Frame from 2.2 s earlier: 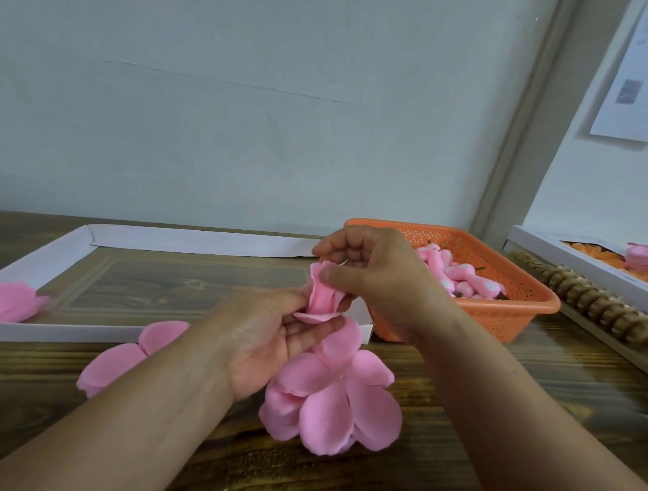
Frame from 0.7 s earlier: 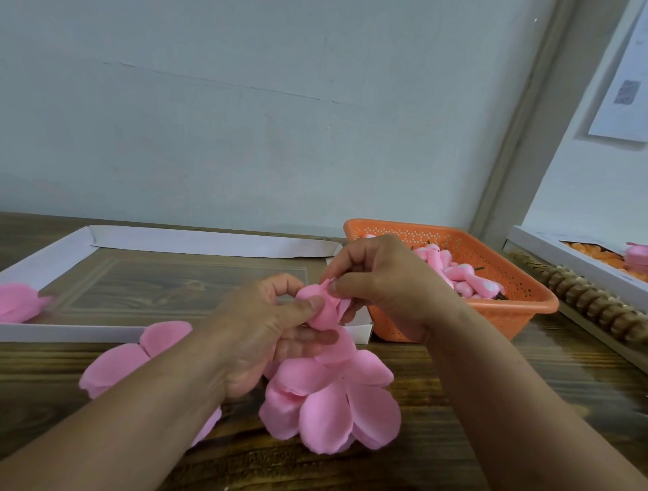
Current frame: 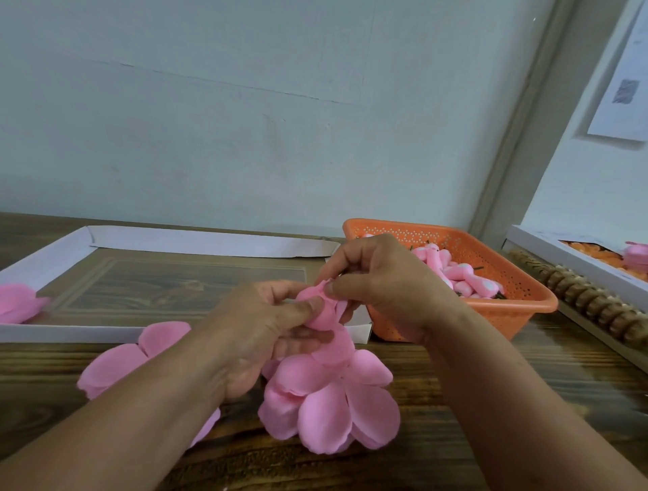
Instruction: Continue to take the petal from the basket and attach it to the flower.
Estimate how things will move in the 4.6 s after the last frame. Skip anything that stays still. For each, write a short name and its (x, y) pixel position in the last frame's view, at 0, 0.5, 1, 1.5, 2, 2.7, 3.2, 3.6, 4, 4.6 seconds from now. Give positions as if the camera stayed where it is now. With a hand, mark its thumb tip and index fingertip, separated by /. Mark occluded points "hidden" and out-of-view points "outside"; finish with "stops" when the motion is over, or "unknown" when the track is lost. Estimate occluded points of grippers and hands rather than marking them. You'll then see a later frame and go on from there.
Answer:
pink rolled rose: (323, 305) (322, 303) (327, 288) (326, 287) (328, 287) (319, 272) (315, 270) (317, 265) (320, 271) (324, 280)
left hand: (324, 310)/(330, 297) (309, 293)/(323, 292) (316, 279)/(306, 262) (322, 290)/(337, 256) (319, 286)/(340, 273) (316, 289)/(334, 275) (317, 290)/(333, 267) (311, 268)/(330, 254) (326, 286)/(339, 268) (316, 292)/(341, 273)
right hand: (324, 290)/(320, 290) (330, 288)/(323, 284) (339, 275)/(334, 273) (333, 273)/(334, 270) (337, 284)/(320, 268) (322, 309)/(326, 263) (309, 295)/(293, 276) (320, 280)/(314, 279) (310, 283)/(301, 280) (311, 273)/(311, 275)

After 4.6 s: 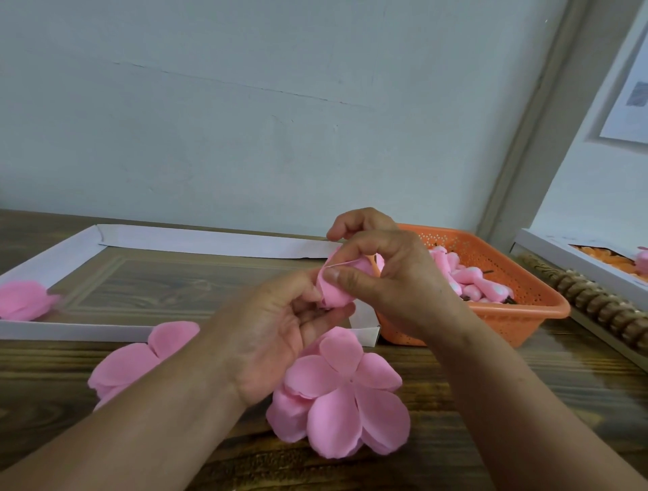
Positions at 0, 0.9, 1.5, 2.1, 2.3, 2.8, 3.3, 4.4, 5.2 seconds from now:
pink rolled rose: (335, 282) (323, 264) (328, 266) (328, 269) (327, 266) (324, 264) (322, 265) (313, 260) (326, 267)
left hand: (327, 295)/(352, 276) (319, 272)/(342, 272) (322, 277)/(348, 275) (323, 281)/(346, 277) (322, 275)/(344, 271) (315, 274)/(332, 269) (317, 273)/(331, 257) (305, 260)/(316, 248) (339, 278)/(350, 252)
right hand: (322, 276)/(322, 277) (352, 278)/(335, 249) (355, 282)/(345, 263) (345, 258)/(348, 277) (343, 256)/(345, 268) (338, 258)/(344, 271) (333, 253)/(341, 271) (330, 259)/(338, 232) (322, 266)/(335, 225)

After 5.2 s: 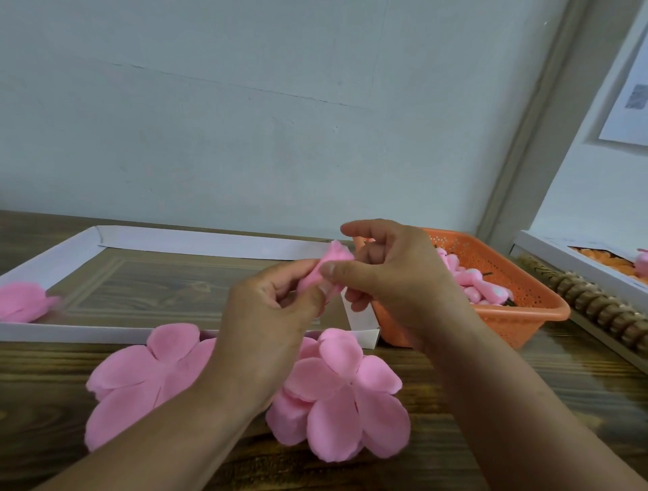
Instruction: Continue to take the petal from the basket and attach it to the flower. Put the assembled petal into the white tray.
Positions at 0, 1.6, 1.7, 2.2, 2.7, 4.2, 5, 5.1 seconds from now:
pink rolled rose: (326, 269) (305, 301) (281, 273) (258, 254) (258, 255) (264, 250) (203, 242) (190, 245)
left hand: (339, 280)/(351, 254) (343, 299)/(336, 323) (322, 246)/(316, 280) (286, 212)/(291, 246) (288, 209)/(305, 238) (308, 231)/(329, 254) (232, 214)/(229, 233) (210, 220)/(214, 238)
right hand: (322, 268)/(335, 227) (330, 260)/(323, 256) (351, 234)/(347, 241) (285, 267)/(300, 284) (288, 264)/(293, 263) (271, 287)/(274, 285) (307, 263)/(310, 257) (323, 255)/(326, 249)

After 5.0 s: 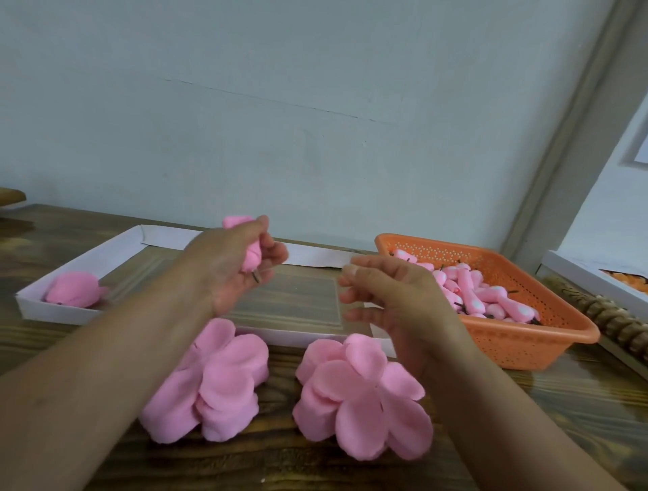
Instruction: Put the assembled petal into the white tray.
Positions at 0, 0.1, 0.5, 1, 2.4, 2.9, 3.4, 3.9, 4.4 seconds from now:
pink rolled rose: (244, 245) (230, 247) (191, 289) hidden hidden hidden hidden hidden hidden
left hand: (270, 221)/(268, 238) (249, 224)/(252, 241) (208, 265)/(207, 285) (145, 287)/(153, 279) (122, 271)/(105, 278) (148, 264)/(125, 285) (153, 267)/(115, 279) (138, 285)/(113, 238) (148, 274)/(120, 245)
right hand: (340, 270)/(341, 264) (355, 263)/(356, 258) (406, 240)/(416, 233) (447, 250)/(458, 252) (459, 266)/(466, 270) (465, 270)/(472, 274) (464, 270)/(471, 276) (461, 271)/(467, 277) (461, 274)/(468, 278)

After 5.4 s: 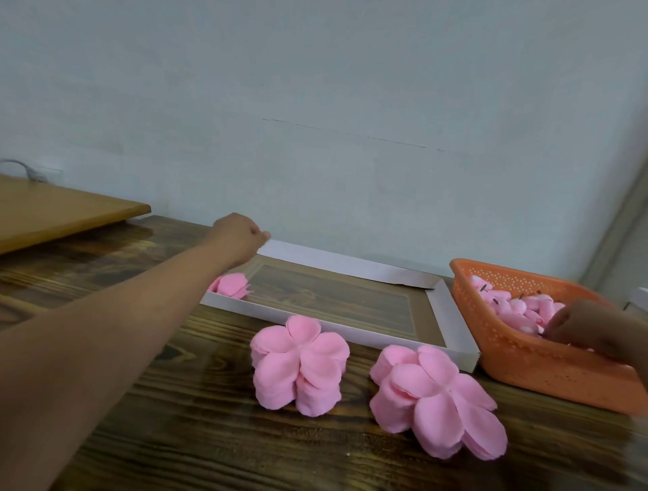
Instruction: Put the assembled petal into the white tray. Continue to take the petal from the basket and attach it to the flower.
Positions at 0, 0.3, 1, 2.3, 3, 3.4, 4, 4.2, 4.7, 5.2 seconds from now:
flat pink five-lobed petal sheet: (300, 349) (300, 349) (300, 349) (300, 350) (300, 348) (338, 311) (367, 291) (376, 295) (378, 305) (394, 300)
pink bud with short stem: hidden hidden hidden hidden hidden hidden (495, 252) (468, 249) (416, 285) (428, 283)
left hand: (267, 230)/(260, 243) (336, 319)/(319, 307) (319, 334)/(334, 331) (325, 322)/(333, 333) (328, 337)/(331, 344) (350, 292)/(342, 293) (367, 261)/(374, 265) (368, 265)/(374, 271) (362, 275)/(373, 281) (383, 280)/(405, 283)
right hand: (551, 339)/(548, 342) (533, 328)/(533, 322) (534, 332)/(538, 330) (522, 328)/(527, 324) (509, 324)/(518, 329) (517, 325)/(517, 325) (492, 260)/(494, 263) (454, 263)/(459, 254) (406, 297)/(407, 286) (416, 294)/(423, 289)

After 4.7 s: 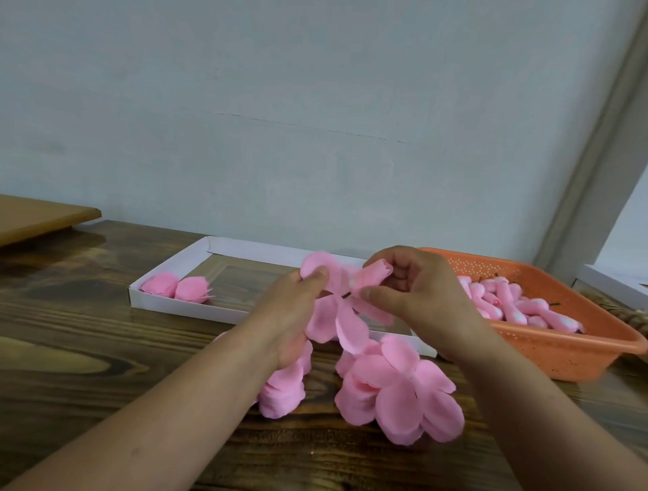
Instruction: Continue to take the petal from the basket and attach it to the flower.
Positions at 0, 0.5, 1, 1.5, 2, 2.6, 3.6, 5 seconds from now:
flat pink five-lobed petal sheet: (339, 299) (352, 293) (353, 283) (354, 297) (339, 298) (343, 311) (349, 307) (346, 325)
pink bud with short stem: (371, 276) (383, 274) (382, 276) (382, 280) (361, 289) (354, 304) (372, 287) (358, 301)
left hand: (321, 270)/(333, 275) (337, 273)/(362, 275) (352, 292)/(363, 281) (351, 288)/(365, 282) (336, 284)/(348, 289) (339, 286)/(351, 304) (373, 303)/(366, 301) (344, 289)/(362, 299)
right hand: (363, 289)/(362, 277) (373, 285)/(379, 280) (365, 283)/(377, 282) (360, 284)/(374, 288) (353, 290)/(355, 298) (358, 304)/(354, 311) (365, 289)/(366, 290) (349, 314)/(346, 300)

